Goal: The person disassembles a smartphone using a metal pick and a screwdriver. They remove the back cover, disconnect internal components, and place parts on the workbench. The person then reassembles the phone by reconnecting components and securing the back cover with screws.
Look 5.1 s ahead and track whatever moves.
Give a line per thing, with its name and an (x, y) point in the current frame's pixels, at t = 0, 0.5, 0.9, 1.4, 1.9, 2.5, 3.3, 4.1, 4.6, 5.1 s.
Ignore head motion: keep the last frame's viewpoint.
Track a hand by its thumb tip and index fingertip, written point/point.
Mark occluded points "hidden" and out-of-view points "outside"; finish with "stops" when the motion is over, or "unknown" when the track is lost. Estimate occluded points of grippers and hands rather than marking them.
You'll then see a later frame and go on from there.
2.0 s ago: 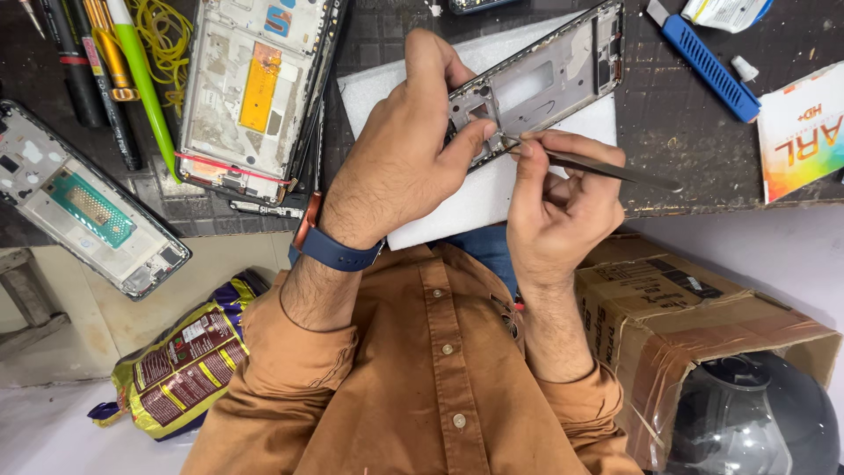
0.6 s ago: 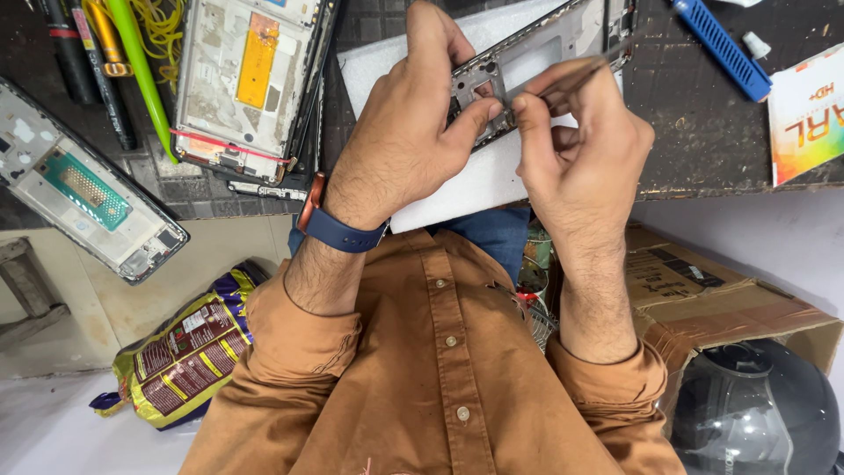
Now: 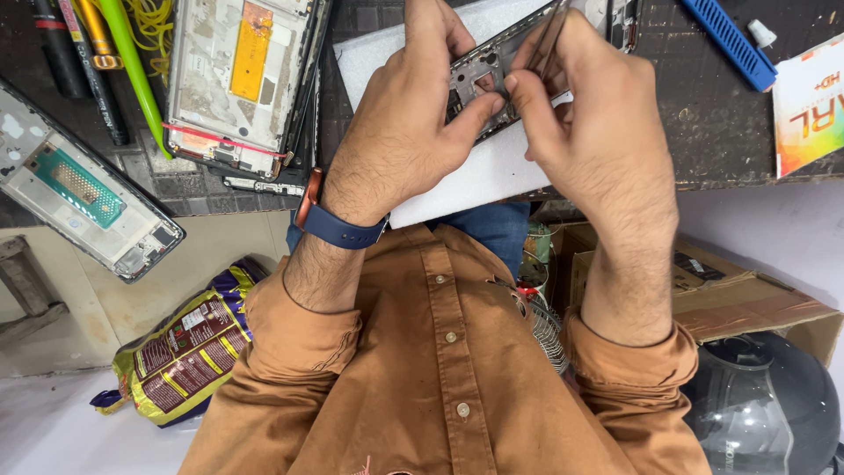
metal tweezers: (549, 37) (537, 36) (536, 37) (539, 35) (657, 55) (605, 130) (601, 138) (556, 56) (562, 40) (671, 9)
left hand: (496, 102)/(453, 19) (496, 103)/(446, 22) (494, 102)/(451, 15) (497, 101)/(449, 22) (497, 100)/(450, 29) (493, 102)/(451, 29) (496, 102)/(454, 29) (497, 111)/(455, 33) (499, 104)/(444, 33) (500, 107)/(441, 38)
right hand: (514, 72)/(526, 64) (511, 67)/(525, 61) (513, 69)/(526, 67) (514, 71)/(520, 69) (583, 91)/(577, 85) (537, 112)/(558, 106) (532, 110)/(549, 117) (526, 82)/(533, 80) (523, 74)/(529, 71) (606, 70)/(581, 88)

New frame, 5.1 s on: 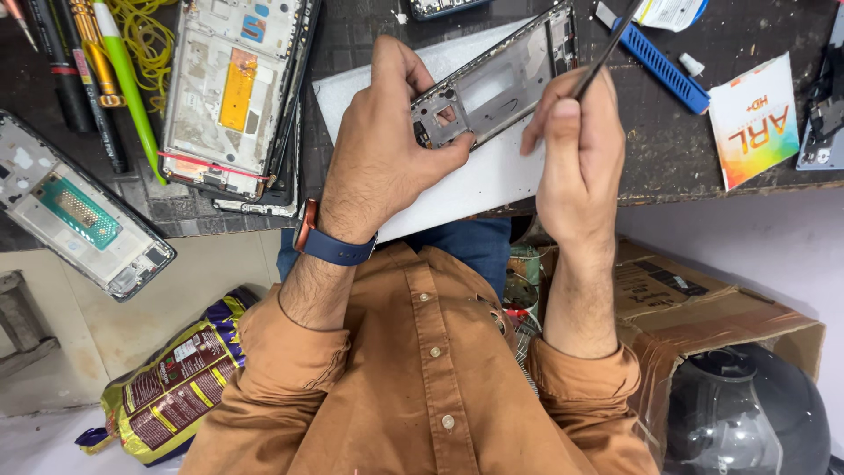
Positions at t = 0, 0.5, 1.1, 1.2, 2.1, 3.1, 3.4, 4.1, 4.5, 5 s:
bare grey phone midframe with cutouts: (496, 84) (494, 83) (496, 84) (496, 85) (492, 87) (472, 107) (475, 114) (424, 169) (472, 128) (480, 121)
metal tweezers: (607, 50) (481, 154) (477, 151) (471, 148) (515, 132) (650, 102) (629, 81) (578, 29) stops
white foam pad: (464, 161) (464, 161) (464, 161) (464, 161) (464, 161) (464, 161) (479, 187) (462, 78) stops
left hand: (470, 135)/(415, 77) (474, 136)/(414, 78) (465, 139)/(416, 79) (463, 137)/(416, 80) (465, 133)/(416, 76) (448, 164)/(386, 105) (455, 172)/(387, 112) (408, 225)/(341, 173) (454, 175)/(399, 106) (447, 165)/(436, 94)
right hand: (558, 101)/(539, 116) (489, 152)/(488, 129) (486, 151)/(491, 138) (489, 150)/(490, 135) (515, 128)/(515, 123) (616, 119)/(600, 93) (576, 105)/(589, 77) (580, 76)/(602, 39) (652, 101)/(669, 61) (656, 59)/(654, 64)

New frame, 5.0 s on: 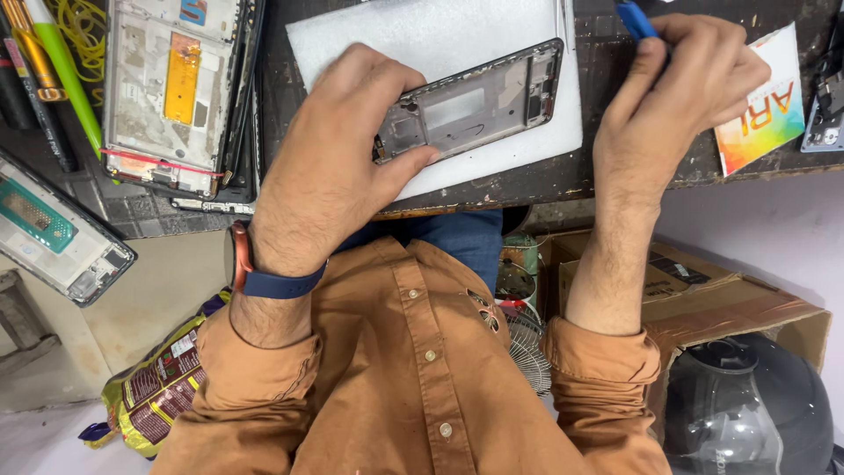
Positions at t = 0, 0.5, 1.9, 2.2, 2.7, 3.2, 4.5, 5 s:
bare grey phone midframe with cutouts: (464, 108) (456, 102) (461, 120) stops
blue utility knife: (641, 26) (636, 53) (574, 91) (549, 120) (520, 173) (543, 189) (491, 186) (521, 187)
rubber-banded stack of phone frames with orange strip: (178, 82) (178, 82) (178, 82) (178, 82) (178, 82) (178, 82) (132, 66) (180, 68)
left hand: (431, 154)/(417, 79) (423, 158)/(422, 47) (426, 188)/(425, 100) (458, 167)/(435, 112) (474, 183)/(466, 168) (486, 197)/(477, 179) (310, 173)/(198, 84) (354, 134)/(288, 41)
right hand: (652, 40)/(650, 45) (651, 61)/(642, 65) (571, 89)/(580, 87) (540, 121)/(557, 103) (503, 179)/(524, 155) (497, 190)/(513, 182) (506, 176)/(511, 163) (490, 184)/(494, 172)

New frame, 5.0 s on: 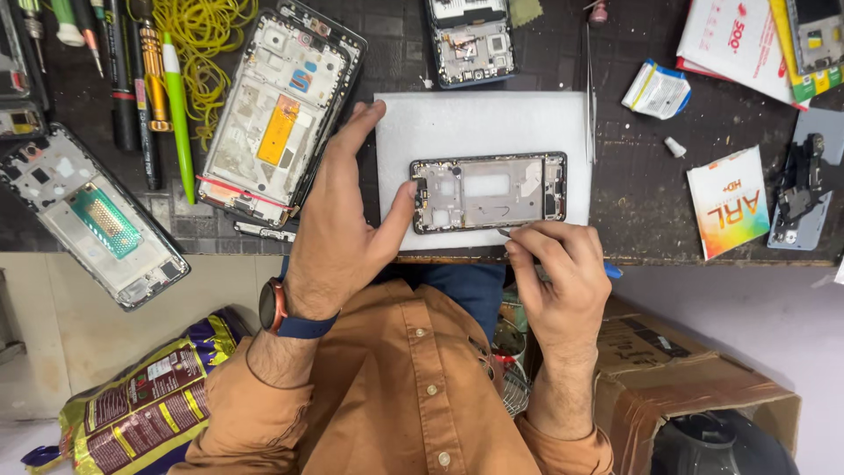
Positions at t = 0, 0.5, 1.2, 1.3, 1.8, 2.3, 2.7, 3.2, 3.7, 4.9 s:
metal tweezers: (589, 90) (589, 90) (589, 90) (589, 90) (589, 90) (589, 90) (585, 86) (599, 217) (549, 229) (539, 236)
blue utility knife: (561, 251) (566, 255) (569, 254) (573, 253) (625, 219) (646, 164) (644, 181) stops
rubber-banded stack of phone frames with orange strip: (281, 121) (237, 116) (240, 127) stops
left hand: (408, 187)/(370, 110) (384, 161)/(357, 100) (464, 242)/(466, 211) (464, 242)/(466, 215) (464, 241)/(457, 228) (466, 240)/(463, 213) stops
right hand: (513, 240)/(519, 230) (511, 244)/(516, 231) (512, 244)/(518, 232) (513, 240)/(521, 230) (589, 198)/(600, 193) (605, 148)/(617, 136) (598, 126)/(602, 115) (550, 214)/(568, 210) (505, 223)/(521, 218) (498, 222)/(514, 219)

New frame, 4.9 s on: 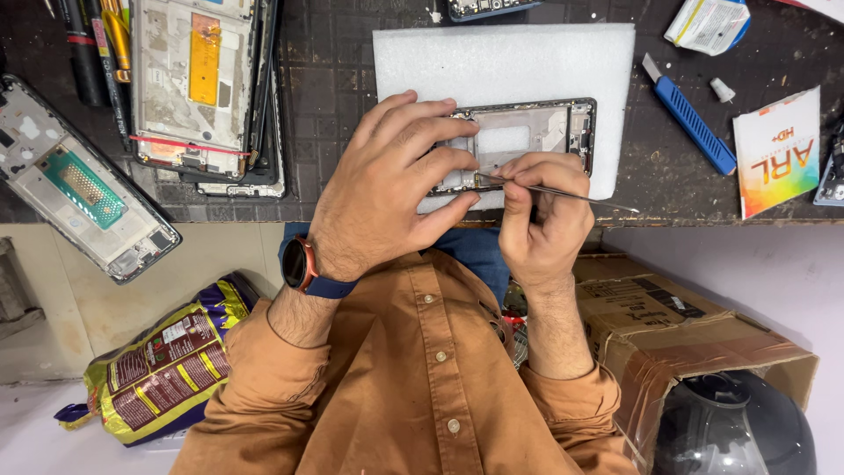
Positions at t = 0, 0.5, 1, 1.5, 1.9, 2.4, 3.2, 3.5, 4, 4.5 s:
metal tweezers: (557, 191) (553, 189) (551, 193) (549, 192) (553, 193) (552, 194) (552, 195) (548, 213) (554, 206) (553, 205)

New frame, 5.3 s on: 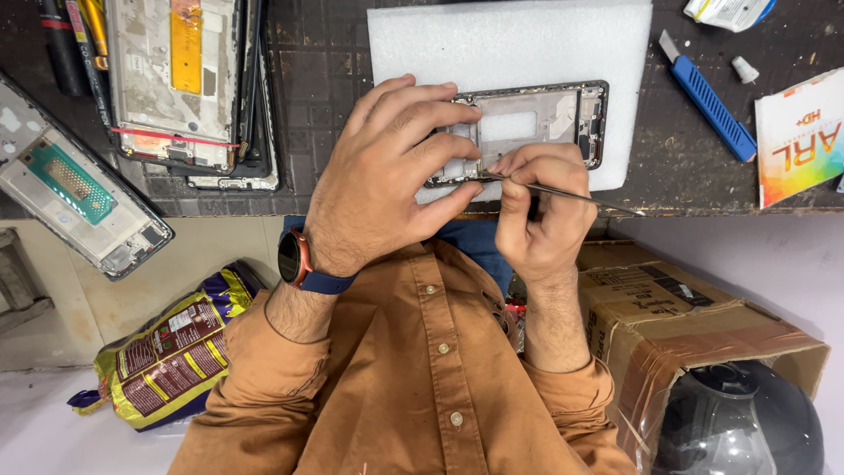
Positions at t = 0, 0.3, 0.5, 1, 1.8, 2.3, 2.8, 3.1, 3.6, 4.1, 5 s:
bare grey phone midframe with cutouts: (520, 131) (518, 130) (517, 130) (518, 131) (529, 144) (362, 180) outside outside stops
metal tweezers: (563, 193) (563, 193) (562, 192) (613, 174) (671, 179) (687, 199) (675, 191) (676, 187) (676, 186) (676, 182) (669, 185)
rubber-banded stack of phone frames with orange strip: (181, 58) (181, 58) (181, 58) (181, 58) (181, 58) (181, 58) (181, 58) (181, 58) (181, 58) (181, 58) (189, 24)
phone frame with green patch: (63, 177) (63, 177) (63, 177) (63, 177) (63, 177) (63, 177) (63, 177) (63, 177) (39, 184) outside outside
left hand: (475, 190)/(464, 159) (474, 190)/(463, 159) (471, 189)/(466, 157) (473, 190)/(476, 113) (480, 187)/(470, 82) (233, 171)/(212, 178) outside outside (124, 197)/outside outside (268, 98)/outside
right hand: (509, 170)/(523, 170) (508, 169)/(520, 168) (508, 167)/(520, 166) (554, 179)/(572, 165) (661, 176)/(651, 171) (683, 190)/(673, 179) (662, 179)/(659, 172) (660, 177)/(657, 170) (654, 173)/(650, 172) (652, 172)/(646, 170) (643, 174)/(645, 168)

